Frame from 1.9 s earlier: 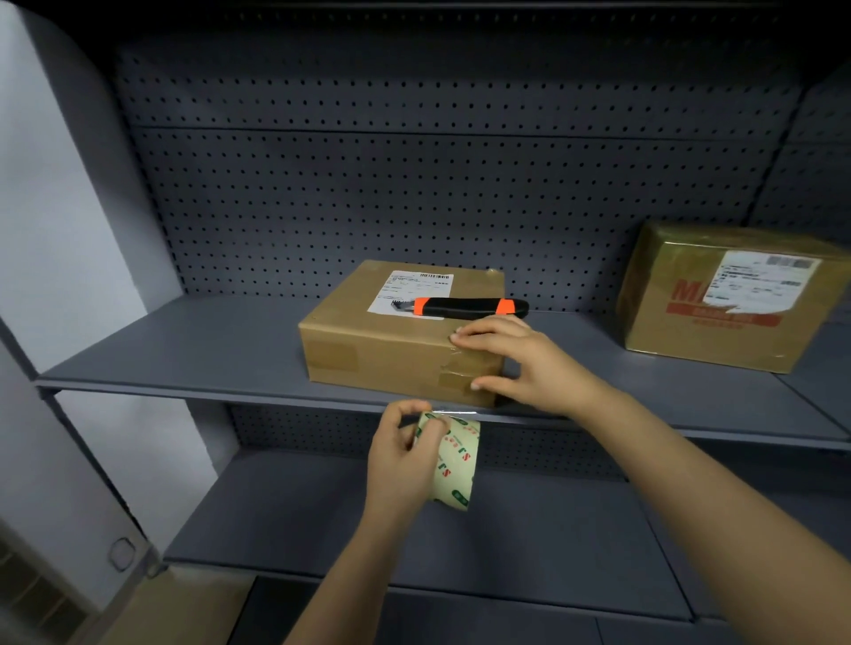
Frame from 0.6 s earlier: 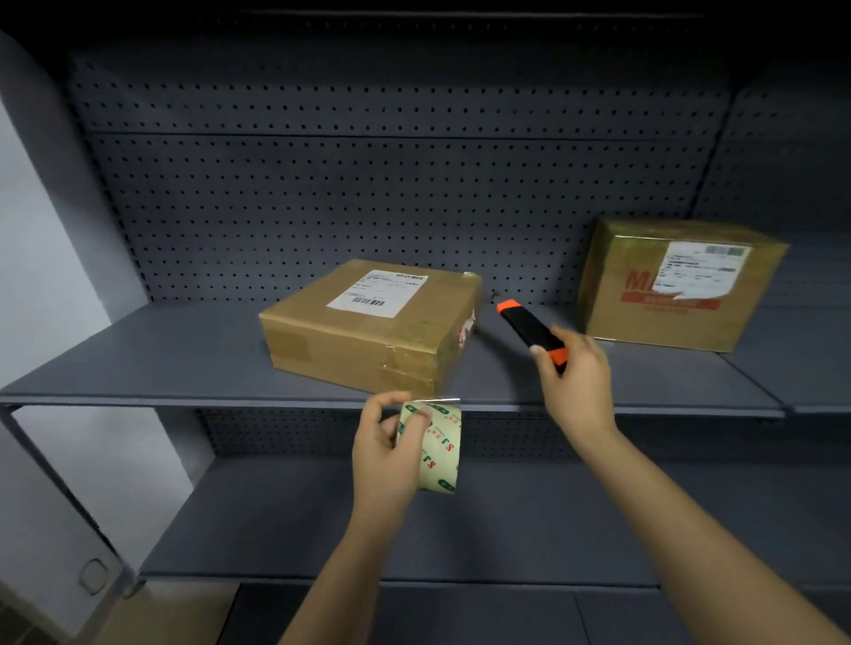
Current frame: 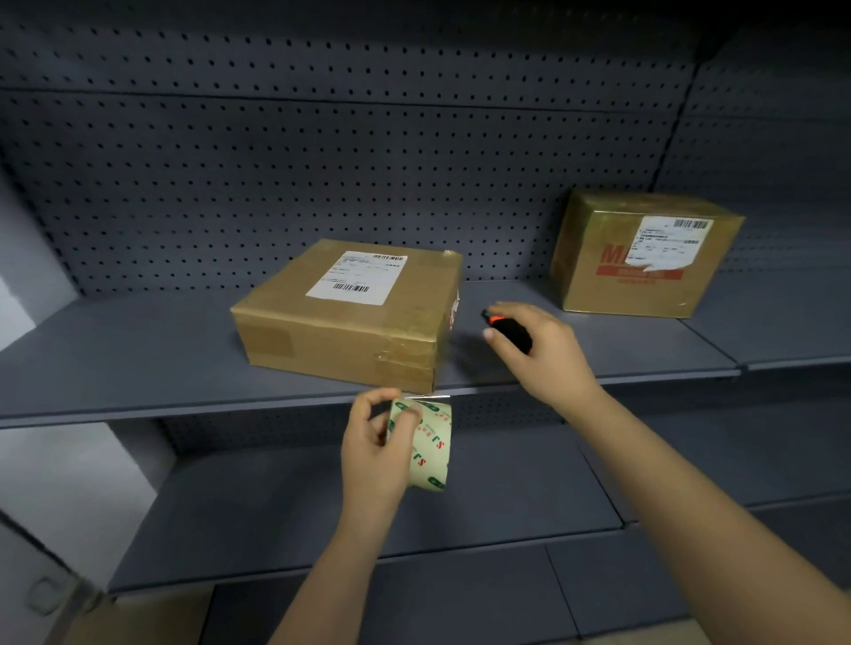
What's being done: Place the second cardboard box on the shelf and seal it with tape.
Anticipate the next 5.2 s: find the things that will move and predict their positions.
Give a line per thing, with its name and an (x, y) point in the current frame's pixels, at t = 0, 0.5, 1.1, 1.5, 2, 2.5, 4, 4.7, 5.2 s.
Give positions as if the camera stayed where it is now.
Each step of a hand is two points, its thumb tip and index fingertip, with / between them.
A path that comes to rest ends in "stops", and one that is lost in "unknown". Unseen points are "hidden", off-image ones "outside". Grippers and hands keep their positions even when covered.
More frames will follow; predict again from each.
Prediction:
roll of clear tape with green print: (423, 443) (416, 454) (360, 480) (331, 467) (294, 421) (298, 392) (309, 394) (272, 404) (274, 381)
left hand: (410, 409)/(404, 395) (398, 419)/(389, 411) (353, 447)/(339, 427) (337, 455)/(311, 403) (334, 397)/(313, 365) (345, 385)/(321, 382) (351, 378)/(320, 402) (325, 389)/(270, 409) (326, 383)/(276, 384)
right hand: (488, 329)/(489, 307) (412, 373)/(392, 329) (367, 417)/(353, 397) (363, 418)/(359, 424) (377, 387)/(373, 396) (388, 371)/(385, 376) (364, 364)/(343, 339) (350, 374)/(340, 346) (342, 367)/(345, 355)

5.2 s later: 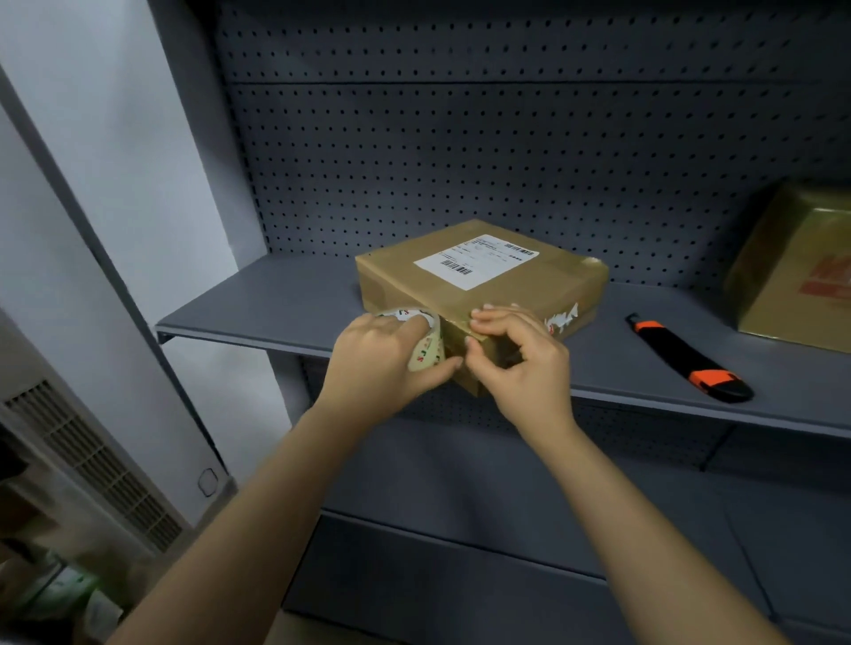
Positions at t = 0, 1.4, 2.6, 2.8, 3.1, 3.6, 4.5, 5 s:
black and orange utility knife: (689, 359) (689, 359) (678, 350) (681, 355) (670, 336) (553, 421) (647, 351) (660, 345)
roll of clear tape with green print: (410, 340) (435, 333) (460, 336) (464, 335) (465, 338) (466, 338) (469, 341) (469, 347)
left hand: (455, 352)/(410, 344) (482, 338)/(476, 335) (502, 327)/(496, 334) stops
right hand: (471, 341)/(477, 329) (527, 331)/(534, 335) (659, 352)/(695, 334) (673, 360)/(694, 352) (666, 346)/(672, 327) (539, 418)/(542, 398) (632, 356)/(658, 330) (645, 326)/(663, 321)

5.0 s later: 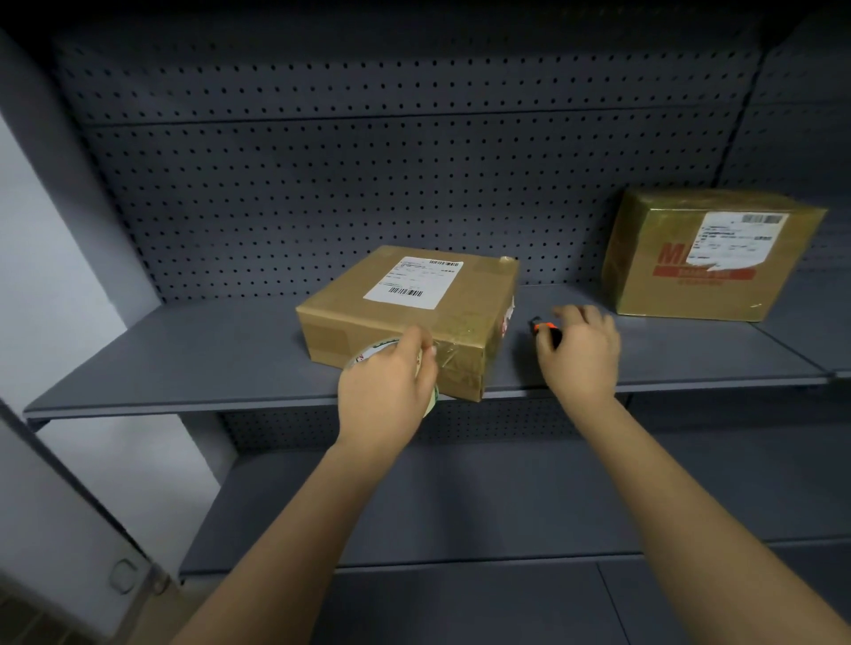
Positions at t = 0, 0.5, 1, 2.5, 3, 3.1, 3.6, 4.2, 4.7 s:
flat brown cardboard box with white label: (411, 314) (410, 314) (402, 314) (390, 313) stops
roll of clear tape with green print: (392, 372) (397, 382) (362, 384) (376, 375) (391, 394) (393, 399) (391, 412) (390, 419) (420, 419)
left hand: (425, 348)/(421, 356) (417, 354)/(414, 359) (364, 354)/(357, 358) (395, 352)/(392, 358) (398, 359)/(398, 364) (397, 362)/(397, 368) (391, 369)/(387, 375) (383, 381)/(382, 380) (411, 386)/(410, 368)
right hand: (543, 324)/(557, 317) (455, 354)/(456, 332) (459, 346)/(458, 327) (450, 351)/(440, 329) (445, 381)/(440, 322) (445, 372)/(445, 312) (407, 387)/(418, 386) (396, 388)/(396, 381) (432, 386)/(432, 383)

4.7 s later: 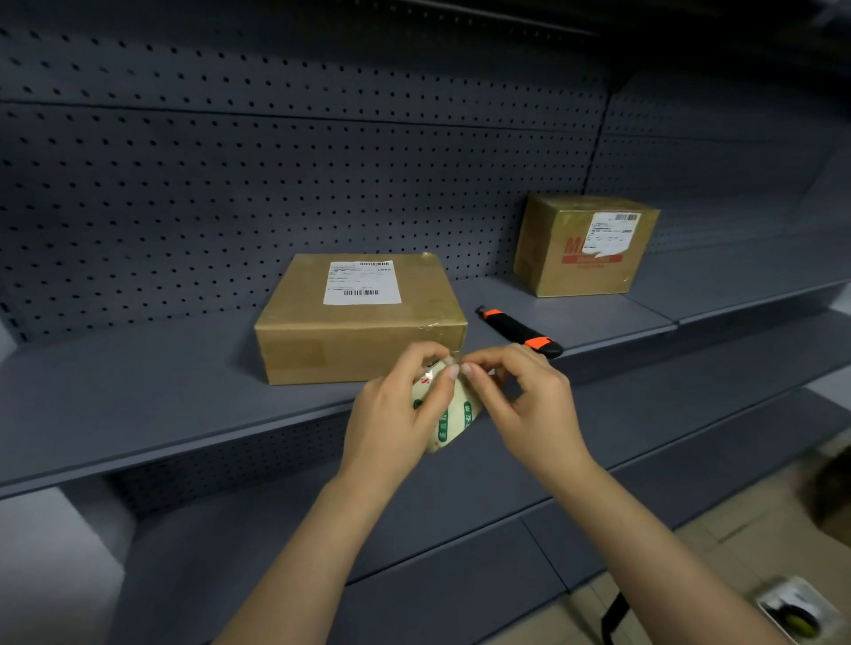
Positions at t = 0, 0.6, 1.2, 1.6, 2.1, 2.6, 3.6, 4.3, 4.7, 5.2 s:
roll of clear tape with green print: (445, 403) (579, 311) (560, 312) stops
left hand: (455, 369)/(449, 354) (624, 301)/(594, 314) (597, 305)/(580, 303) (525, 306)/(511, 310) (428, 336)/(420, 318) (396, 332)/(418, 317) (407, 336)/(418, 324) (339, 386)/(299, 345) (317, 400)/(280, 372) (320, 399)/(280, 375)
right hand: (470, 367)/(465, 365) (630, 296)/(629, 290) (595, 308)/(595, 300) (544, 306)/(546, 304) (462, 337)/(446, 315) (430, 337)/(445, 324) (424, 354)/(443, 327) (354, 383)/(344, 349) (326, 367)/(317, 355) (318, 369)/(320, 358)

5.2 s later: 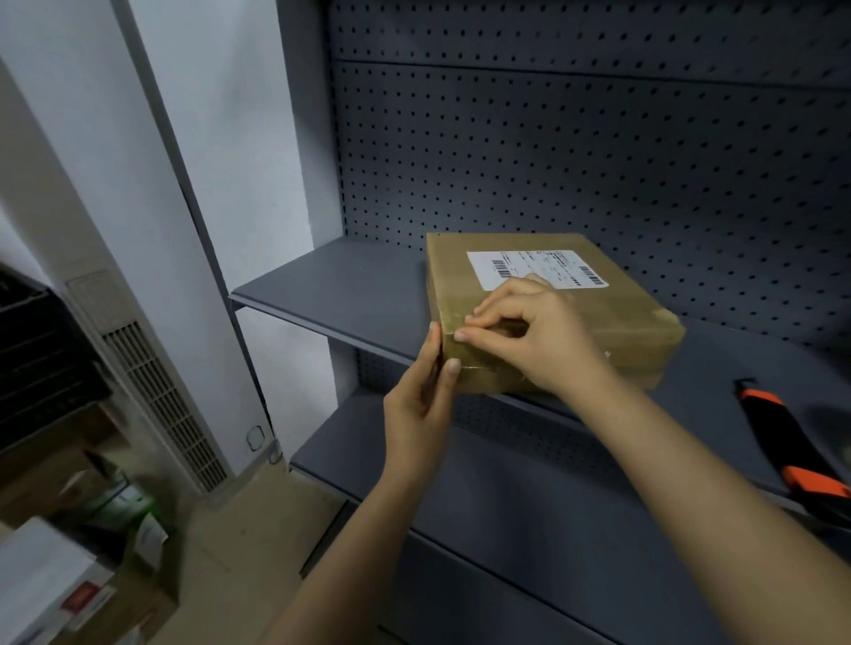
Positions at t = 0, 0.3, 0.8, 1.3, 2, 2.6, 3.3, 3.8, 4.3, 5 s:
flat brown cardboard box with white label: (543, 310) (550, 310) (550, 310) (554, 309) (526, 311) (511, 312) (529, 320) (549, 322) (561, 321) (554, 318)
left hand: (452, 364)/(433, 325) (451, 362)/(436, 324) (460, 338)/(431, 296) (450, 341)/(433, 303) (426, 294)/(446, 270) (500, 373)/(477, 308) (413, 326)/(414, 294) (420, 330)/(424, 302) (437, 331)/(447, 311) (440, 336)/(452, 316)
right hand: (458, 334)/(468, 327) (448, 332)/(472, 329) (480, 334)/(477, 304) (466, 322)/(469, 305) (531, 328)/(537, 305) (546, 367)/(526, 319) (472, 347)/(471, 308) (443, 330)/(439, 299) (463, 335)/(456, 307) (465, 334)/(455, 309)

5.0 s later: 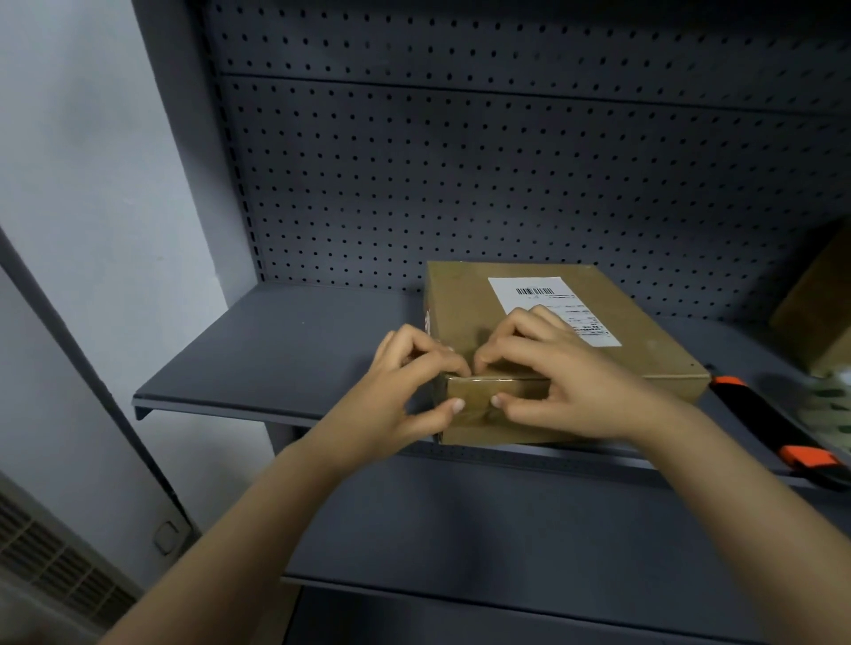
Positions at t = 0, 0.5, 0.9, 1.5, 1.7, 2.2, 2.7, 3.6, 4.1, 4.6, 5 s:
roll of clear tape with green print: (831, 415) (831, 415) (831, 415) (831, 415) (831, 415) (831, 415) (831, 415) (818, 397) (763, 417) (557, 525) (509, 519)
left hand: (462, 405)/(468, 377) (449, 394)/(455, 359) (453, 397)/(461, 364) (489, 410)/(485, 369) (482, 415)/(478, 370) (510, 400)/(501, 370) (787, 462)/(781, 448) outside outside (648, 562)/(630, 568) (566, 545)/(534, 548)
right hand: (493, 398)/(474, 370) (481, 386)/(471, 361) (482, 384)/(471, 358) (516, 391)/(516, 374) (516, 390)/(516, 379) (556, 385)/(556, 371) outside outside outside (675, 532)/(679, 542) (600, 495)/(602, 501)

